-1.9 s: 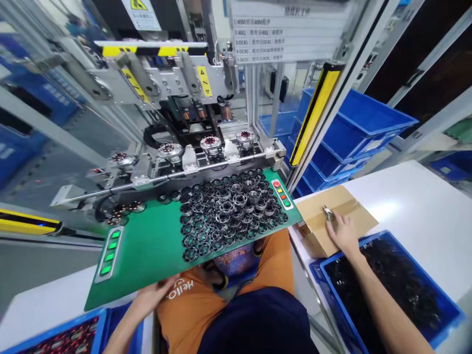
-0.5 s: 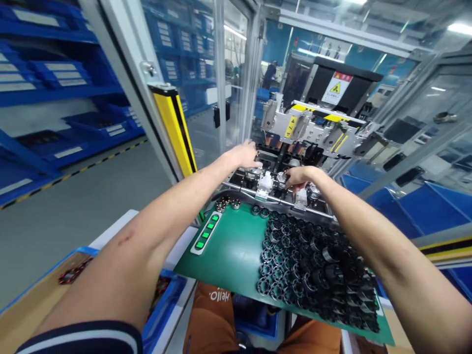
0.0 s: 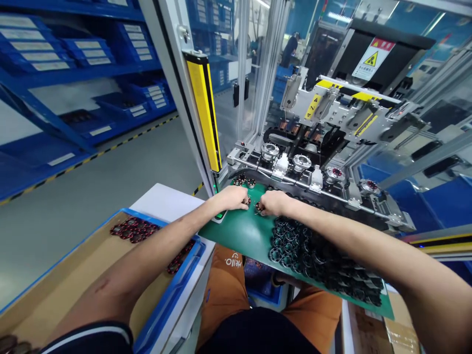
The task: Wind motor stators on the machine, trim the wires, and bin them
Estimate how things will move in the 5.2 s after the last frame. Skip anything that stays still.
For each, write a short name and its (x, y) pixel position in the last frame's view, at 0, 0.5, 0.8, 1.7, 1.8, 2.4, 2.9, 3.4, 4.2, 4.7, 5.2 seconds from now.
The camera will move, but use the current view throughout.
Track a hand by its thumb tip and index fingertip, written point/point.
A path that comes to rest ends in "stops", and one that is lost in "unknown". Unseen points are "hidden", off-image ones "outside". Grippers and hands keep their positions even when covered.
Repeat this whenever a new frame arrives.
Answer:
copper-wound stator: (335, 173) (335, 173) (336, 172) (332, 171) (333, 172) (264, 193) (242, 207) stops
copper-wound stator: (369, 186) (369, 186) (368, 186) (392, 181) (393, 194) (270, 250) (253, 212) stops
unwound black and steel stator: hidden hidden hidden hidden hidden hidden hidden hidden (272, 254) (301, 286) hidden
unwound black and steel stator: hidden hidden hidden hidden hidden hidden hidden hidden (285, 262) (325, 296) (407, 313)
left hand: (247, 209)/(244, 205) (287, 184)/(288, 177) (337, 179)/(335, 170) (337, 182)/(328, 175) (339, 182)/(331, 175) (271, 202)/(259, 202) (243, 217)/(246, 203) (238, 215)/(243, 200) (279, 263)/(274, 262) (307, 300)/(285, 273) unknown
right hand: (261, 216)/(264, 211) (341, 171)/(339, 169) (373, 192)/(372, 186) (391, 196)/(392, 198) (397, 213)/(402, 217) (274, 263)/(274, 259) (247, 220)/(254, 210) (248, 232)/(252, 213) (283, 271)/(281, 268) (324, 307)/(331, 315) (399, 310)/(410, 309)

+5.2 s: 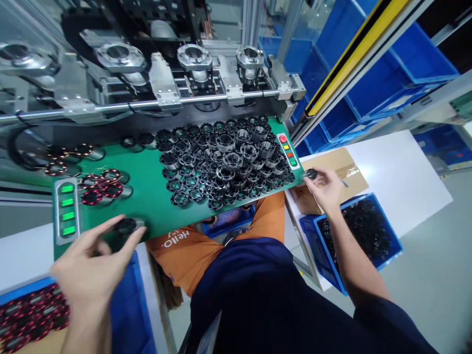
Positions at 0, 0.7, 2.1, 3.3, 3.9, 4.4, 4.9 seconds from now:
unwound black and steel stator: hidden hidden outside (15, 50) stops
unwound black and steel stator: (312, 174) (315, 171) (134, 40) hidden (117, 55) (118, 52) (118, 52)
unwound black and steel stator: hidden hidden hidden hidden hidden (175, 206) (114, 264)
unwound black and steel stator: hidden hidden hidden hidden hidden (191, 196) (163, 250)
right hand: (305, 177)/(315, 170) (309, 173)/(315, 164) (116, 44)/(95, 18) unknown

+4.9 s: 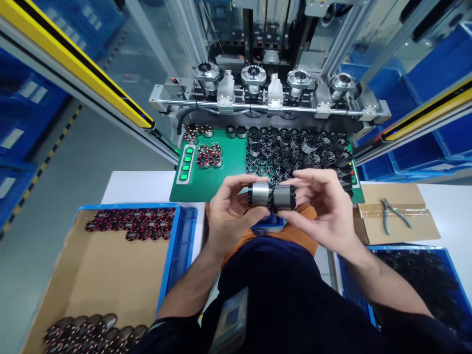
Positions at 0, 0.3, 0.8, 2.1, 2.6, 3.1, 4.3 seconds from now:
unwound black and steel stator: (259, 194) (269, 191) (211, 186) (216, 188) (286, 71) (298, 66) (298, 78)
unwound black and steel stator: (284, 197) (325, 196) (392, 192) (374, 196) (397, 91) (351, 71) (342, 82)
left hand: (272, 210)/(255, 182) (275, 193)/(270, 179) (224, 191)/(213, 173) (225, 191)/(217, 181) (292, 81)/(288, 60) (299, 80)/(299, 65) (224, 69)/(212, 45)
right hand: (275, 218)/(291, 186) (310, 213)/(320, 180) (377, 193)/(390, 187) (361, 197)/(370, 193) (385, 108)/(397, 86) (341, 80)/(345, 71) (340, 99)/(340, 75)

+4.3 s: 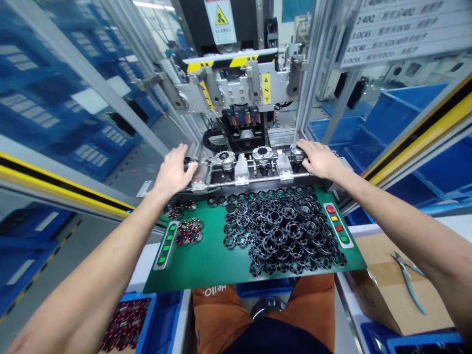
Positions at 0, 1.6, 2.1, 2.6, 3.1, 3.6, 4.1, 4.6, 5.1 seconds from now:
left hand: (196, 162)/(190, 147) (220, 289)/(212, 266) (215, 285)/(210, 266) (224, 279)/(223, 267) (247, 278)/(248, 272) (246, 276)/(249, 274) (248, 277)/(247, 271) (249, 280)/(248, 274) (246, 281)/(250, 273)

